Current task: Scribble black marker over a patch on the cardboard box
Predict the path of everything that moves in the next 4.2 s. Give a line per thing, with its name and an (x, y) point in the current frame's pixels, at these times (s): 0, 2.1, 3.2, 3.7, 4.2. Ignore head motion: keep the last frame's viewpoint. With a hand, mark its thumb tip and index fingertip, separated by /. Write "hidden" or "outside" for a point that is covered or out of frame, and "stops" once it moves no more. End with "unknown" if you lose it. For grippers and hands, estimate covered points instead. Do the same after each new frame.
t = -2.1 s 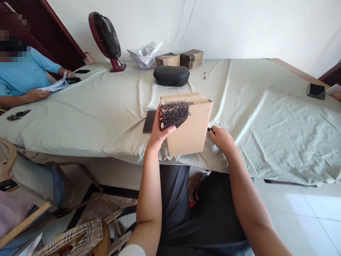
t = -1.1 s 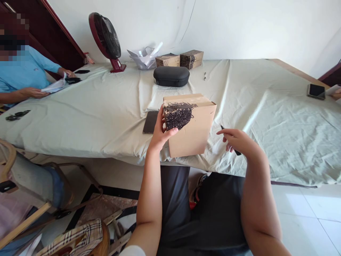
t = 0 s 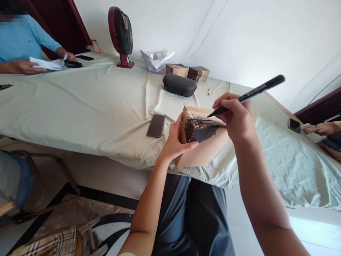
black marker pen: (247, 96) (250, 120) (230, 158) (221, 162) (215, 165)
left hand: (198, 144)/(182, 113) (191, 150)/(180, 117) unknown
right hand: (220, 99)/(217, 110) (224, 123)/(223, 129) (213, 145)/(214, 145) (205, 150)/(206, 149) (199, 151)/(199, 151)

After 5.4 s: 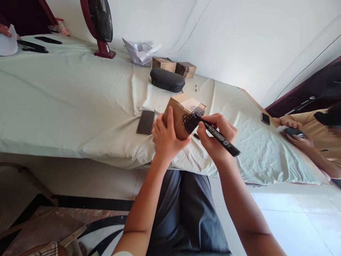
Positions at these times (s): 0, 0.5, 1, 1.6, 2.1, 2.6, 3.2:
black marker pen: (217, 135) (221, 118) (229, 112) (233, 121) (221, 145) (210, 150) (204, 140)
left hand: (186, 135)/(168, 107) (184, 136)/(168, 107) (183, 140)/(166, 107) (184, 142)/(168, 109) (179, 136)/(161, 111) (178, 138)/(163, 114) (177, 137)/(162, 113)
right hand: (200, 123)/(200, 123) (201, 113)/(202, 116) (210, 110)/(213, 116) (217, 114)/(219, 121) (210, 139)/(210, 139) (208, 145)/(212, 143) (204, 141)/(200, 136)

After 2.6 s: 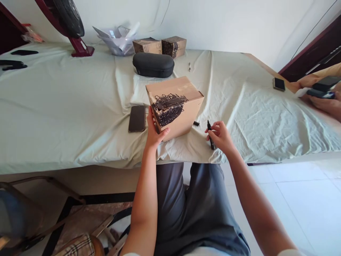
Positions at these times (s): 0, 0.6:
black marker pen: (210, 135) (204, 125)
right hand: (208, 130)/(212, 127) (204, 126)/(199, 121)

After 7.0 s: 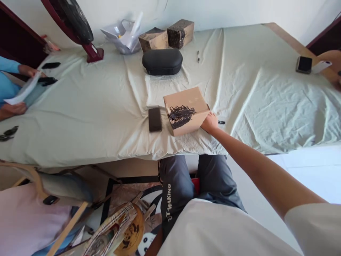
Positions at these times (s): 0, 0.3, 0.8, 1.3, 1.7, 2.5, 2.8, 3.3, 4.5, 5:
cardboard box with black scribbled patch: (186, 111) (186, 111) (186, 111) (186, 111) (186, 111) (186, 111) (184, 114) (183, 116) (196, 125) (193, 123)
right hand: (198, 120)/(199, 118) (198, 120)/(199, 119) (199, 119)/(199, 119) (199, 119)/(199, 119) (199, 120)/(200, 119) (201, 115)/(201, 116) (203, 119)/(198, 115) (197, 136)/(198, 111) (207, 136)/(225, 102) unknown

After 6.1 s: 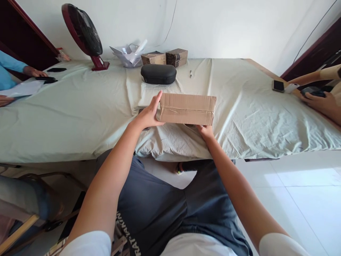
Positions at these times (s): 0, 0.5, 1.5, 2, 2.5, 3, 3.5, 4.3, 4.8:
cardboard box with black scribbled patch: (187, 110) (180, 116) (175, 114) (177, 110) (177, 112) (178, 106) (177, 111) (183, 108) (176, 121)
left hand: (167, 127)/(162, 92) (162, 127)/(154, 98) (164, 122)/(163, 116) (162, 121)/(161, 114) (161, 121)/(160, 115) (160, 119)/(157, 120) (167, 125)/(142, 102) (170, 132)/(155, 105) (173, 141)/(142, 104)

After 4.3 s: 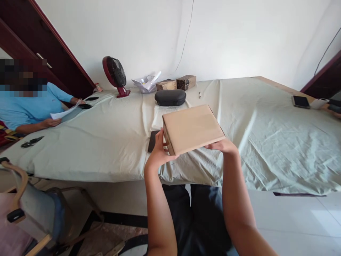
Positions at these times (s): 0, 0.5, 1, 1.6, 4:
cardboard box with black scribbled patch: (192, 130) (186, 145) (196, 138) (188, 130) (187, 134)
left hand: (179, 155)/(165, 129) (182, 168)/(153, 131) (171, 160)/(155, 134) (178, 150)/(164, 134) (190, 158)/(151, 132)
right hand: (204, 147)/(205, 114) (204, 164)/(214, 123) (212, 157)/(216, 122) (206, 151)/(210, 123) (223, 132)/(221, 121)

